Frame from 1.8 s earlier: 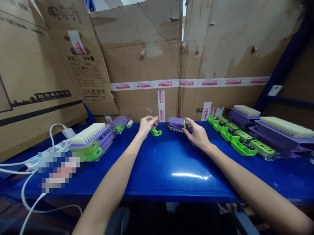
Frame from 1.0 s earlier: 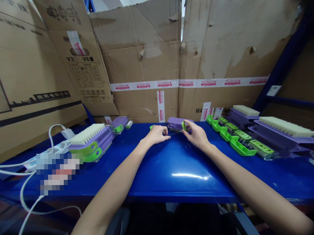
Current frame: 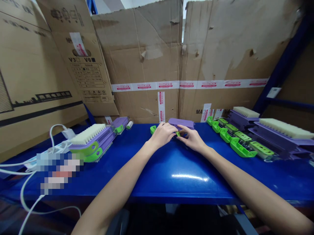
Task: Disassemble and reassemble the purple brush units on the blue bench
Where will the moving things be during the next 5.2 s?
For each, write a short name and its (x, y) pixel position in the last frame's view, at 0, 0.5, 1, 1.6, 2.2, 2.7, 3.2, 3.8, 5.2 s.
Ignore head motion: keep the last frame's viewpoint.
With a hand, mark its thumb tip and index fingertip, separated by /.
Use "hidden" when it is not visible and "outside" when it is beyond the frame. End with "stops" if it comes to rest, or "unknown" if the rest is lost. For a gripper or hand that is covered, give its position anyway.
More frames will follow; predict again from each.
flat green slotted plate: (178, 134) (155, 119) (131, 120) (131, 123) stops
metal coil spring: (173, 139) (172, 142) (172, 142) (172, 142) (172, 142) (172, 142) (172, 142) (172, 142) (172, 132)
left hand: (175, 133)/(178, 132) (152, 121)/(152, 122) (130, 123)/(129, 123) (129, 126)/(129, 127) (132, 128)/(130, 126) (134, 128)/(129, 126) (135, 126)/(130, 123) (161, 125)/(158, 123) (164, 130)/(165, 127)
right hand: (178, 137)/(176, 125) (178, 139)/(175, 133) stops

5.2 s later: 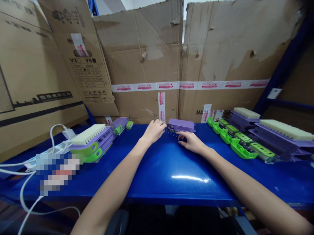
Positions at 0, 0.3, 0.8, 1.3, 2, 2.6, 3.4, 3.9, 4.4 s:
metal coil spring: (172, 133) (172, 132) (170, 131) (162, 123) (152, 118) (141, 122) (135, 126) (134, 128) (133, 130)
left hand: (164, 130)/(165, 127) (164, 130)/(165, 126) (162, 129)/(163, 125) (159, 125)/(157, 123) (154, 124)/(150, 121) (141, 124)/(137, 124) (134, 129)/(129, 128) (141, 123)/(135, 122) (167, 135)/(162, 130)

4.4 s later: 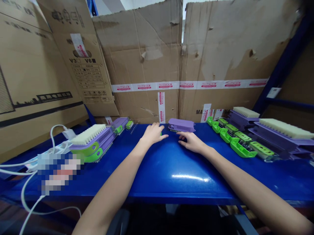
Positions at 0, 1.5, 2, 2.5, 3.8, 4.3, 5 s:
green U-shaped end cap: (160, 133) (142, 124) (142, 124) (141, 124) (140, 124) stops
left hand: (167, 135)/(162, 129) (142, 127)/(144, 123) (141, 126)/(141, 125) (139, 125)/(139, 121) (153, 129)/(150, 124) (146, 127)/(141, 124) (146, 128)/(142, 125)

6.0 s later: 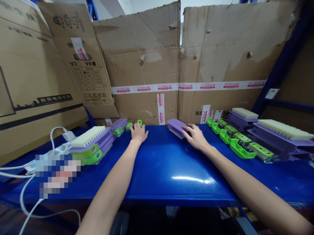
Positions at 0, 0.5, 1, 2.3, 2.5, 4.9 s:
purple brush body: (179, 128) (179, 127) (179, 127) (179, 127) (179, 127) (124, 122)
purple brush body: (119, 125) (119, 125) (118, 126) (136, 110) (152, 121) (156, 125)
green U-shaped end cap: (118, 132) (118, 132) hidden hidden (149, 130) (151, 132)
left hand: (147, 130)/(144, 125) (141, 121)/(136, 118) (129, 122)/(122, 118) (142, 113)/(131, 105) (156, 122)/(148, 114) (128, 122)/(120, 119)

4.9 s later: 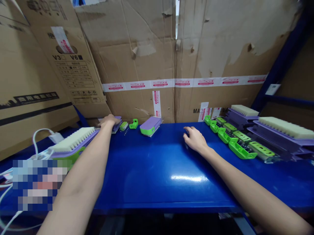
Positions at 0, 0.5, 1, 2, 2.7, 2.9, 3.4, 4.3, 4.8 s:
purple brush body: (115, 123) (114, 125) (109, 126) stops
purple brush body: (151, 125) (151, 125) (151, 125) (168, 133) (170, 129) (172, 131) (170, 131) (170, 130) (175, 127)
green U-shaped end cap: (147, 132) (147, 132) (147, 132) hidden (157, 135) (150, 132) (152, 136) (148, 138) (148, 138)
left hand: (122, 122)/(113, 118) (126, 121)/(118, 118) (127, 119)/(122, 118) (161, 139)/(172, 130) (164, 136)/(161, 119) (157, 137)/(156, 123) (159, 140)/(158, 130) (154, 130)/(154, 128) (139, 118)/(140, 118)
right hand: (185, 133)/(184, 128) (185, 133)/(184, 128) (185, 134)/(183, 129) (177, 138)/(174, 121) (180, 137)/(177, 118) (182, 137)/(178, 119) (180, 138)/(176, 121) (177, 136)/(177, 120) (179, 129)/(181, 118)

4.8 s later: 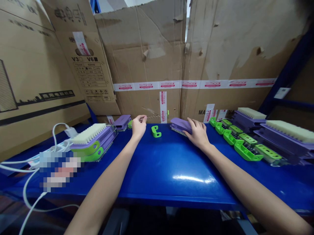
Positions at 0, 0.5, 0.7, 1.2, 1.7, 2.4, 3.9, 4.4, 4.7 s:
flat green slotted plate: hidden (185, 122) (183, 130) (180, 136) (180, 134) (180, 136) (190, 124) (186, 133) (183, 137)
metal coil spring: hidden (173, 124) (173, 126) (171, 128) (170, 128) (175, 132) (172, 141) (165, 147) (171, 142)
left hand: (146, 116)/(147, 116) (161, 121)/(161, 122) (166, 126)/(164, 121) (165, 126)/(163, 119) (164, 127)/(163, 121) (172, 133)/(173, 131) (163, 129)/(161, 127) (168, 137)/(169, 133) (170, 137)/(171, 133)
right hand: (184, 129)/(187, 118) (182, 126)/(184, 116) (181, 126)/(186, 116) (179, 130)/(178, 130) (178, 134)/(179, 127) (179, 133)/(178, 131) (188, 127)/(191, 116) (184, 134)/(182, 124) (189, 127)/(189, 118)

